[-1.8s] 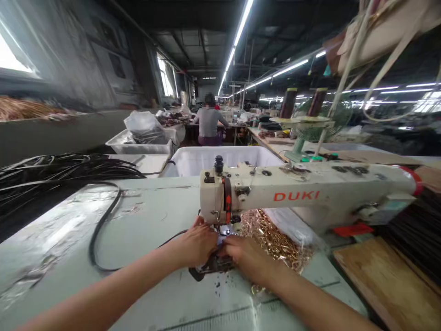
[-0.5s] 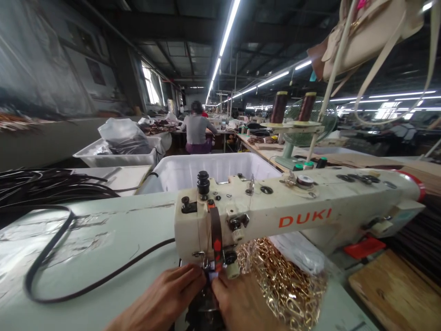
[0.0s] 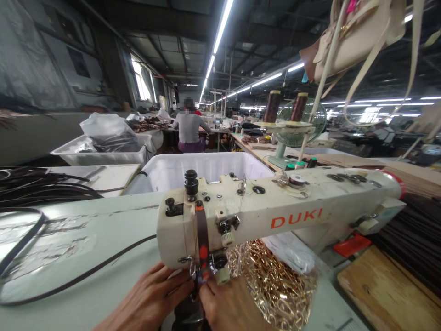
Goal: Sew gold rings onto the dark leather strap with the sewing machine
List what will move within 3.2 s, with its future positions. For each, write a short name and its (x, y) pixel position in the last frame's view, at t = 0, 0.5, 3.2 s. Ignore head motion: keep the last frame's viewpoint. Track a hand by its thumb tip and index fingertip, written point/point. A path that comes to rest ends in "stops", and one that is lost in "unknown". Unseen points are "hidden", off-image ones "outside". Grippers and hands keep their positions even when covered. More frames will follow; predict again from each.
dark leather strap: (17, 253) (19, 254) (114, 244)
left hand: (190, 298)/(199, 289) (189, 285)/(202, 280) (184, 282)/(193, 275)
right hand: (207, 292)/(203, 298) (210, 287)/(203, 290) (219, 272)/(217, 269)

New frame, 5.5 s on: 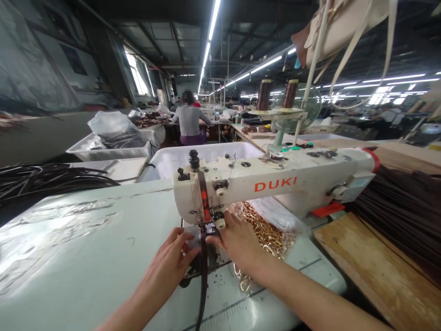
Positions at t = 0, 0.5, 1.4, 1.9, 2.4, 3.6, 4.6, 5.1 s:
dark leather strap: (203, 290) (203, 286) (204, 284) (203, 284) (204, 283) (205, 243) hidden hidden
right hand: (209, 236)/(217, 231) (206, 241)/(206, 236) (209, 239)/(207, 234) (212, 238)/(208, 233) (211, 237)/(206, 235) (220, 252)/(217, 251) (221, 253)/(221, 248) unknown

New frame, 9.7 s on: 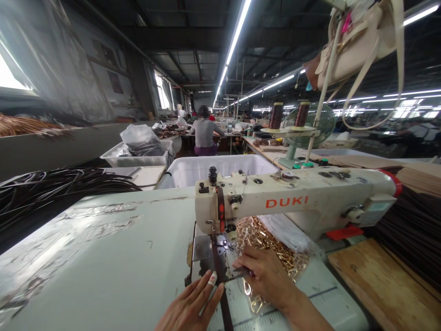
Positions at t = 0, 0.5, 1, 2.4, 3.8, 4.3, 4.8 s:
dark leather strap: (220, 280) (220, 281) (221, 282) (214, 240) (182, 220) (182, 218) (181, 216)
left hand: (214, 316)/(223, 286) (211, 314)/(224, 289) (211, 315)/(224, 290) (211, 246)/(214, 245) (196, 261)/(211, 239) unknown

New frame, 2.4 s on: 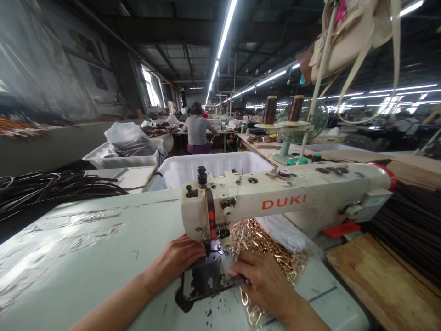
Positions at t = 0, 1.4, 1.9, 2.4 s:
dark leather strap: (207, 246) (171, 226) (171, 224) (170, 222)
left hand: (204, 253)/(208, 251) (188, 270)/(204, 245) unknown

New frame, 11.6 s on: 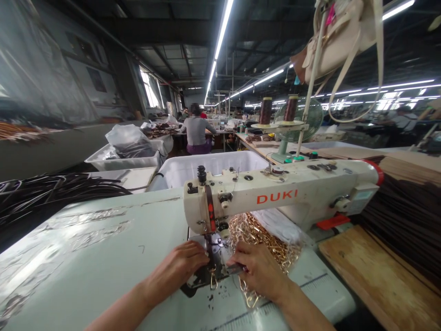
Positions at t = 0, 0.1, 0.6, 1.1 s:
dark leather strap: (209, 250) (209, 247) (207, 239) (180, 227)
gold ring clasp: (214, 280) (212, 274) (209, 257) (205, 270)
left hand: (209, 264)/(213, 265) (205, 258)/(212, 260) (203, 243)/(207, 242) (187, 260)/(198, 255)
right hand: (237, 266)/(229, 267) (235, 265)/(229, 268) (238, 267)/(228, 267) (233, 273)/(233, 257)

